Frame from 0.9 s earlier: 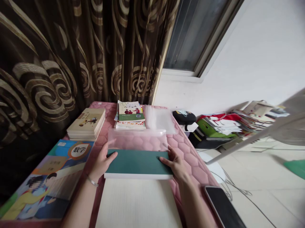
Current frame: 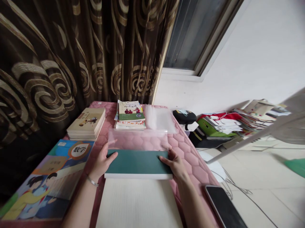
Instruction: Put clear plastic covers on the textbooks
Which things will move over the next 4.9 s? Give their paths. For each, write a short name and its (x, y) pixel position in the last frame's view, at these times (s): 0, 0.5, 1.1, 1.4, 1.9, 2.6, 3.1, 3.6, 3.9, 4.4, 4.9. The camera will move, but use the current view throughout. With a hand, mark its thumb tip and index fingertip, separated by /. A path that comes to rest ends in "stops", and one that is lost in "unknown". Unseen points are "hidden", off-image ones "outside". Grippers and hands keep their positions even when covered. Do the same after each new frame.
right hand: (160, 156)/(161, 147) (161, 158)/(161, 151) (161, 157)/(162, 148) (162, 156)/(163, 148) (163, 154)/(163, 147) (163, 154)/(164, 148) (163, 151)/(164, 152) (166, 153)/(167, 150) (165, 153)/(166, 157) (165, 153)/(166, 157) (165, 150)/(166, 156)

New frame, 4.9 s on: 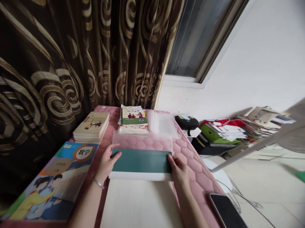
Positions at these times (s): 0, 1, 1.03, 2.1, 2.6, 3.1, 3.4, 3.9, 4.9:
open book with teal cover flap: (141, 180) (141, 179) (141, 179) (143, 170) stops
left hand: (122, 151)/(120, 146) (123, 152)/(123, 152) (123, 151)/(123, 152) (123, 149)/(122, 151) (123, 150)/(123, 151) (123, 150)/(122, 153) (121, 152)/(122, 148) stops
right hand: (169, 155)/(170, 161) (167, 156)/(166, 158) (167, 155)/(166, 158) (166, 152)/(164, 154) (167, 153)/(166, 157) stops

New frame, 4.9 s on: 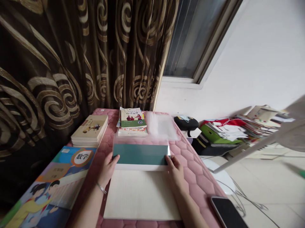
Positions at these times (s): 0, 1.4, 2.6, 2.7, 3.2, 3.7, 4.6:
right hand: (167, 156)/(166, 160) (166, 156)/(165, 157) (167, 156)/(164, 154) stops

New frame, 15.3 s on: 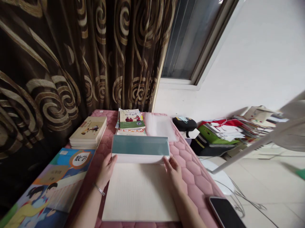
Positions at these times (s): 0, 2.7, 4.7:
open book with teal cover flap: (140, 168) (140, 169) (139, 185)
clear plastic book cover: (141, 146) (140, 138) (138, 152)
left hand: (119, 156)/(119, 158) (120, 161)/(117, 152) (116, 159)/(117, 158)

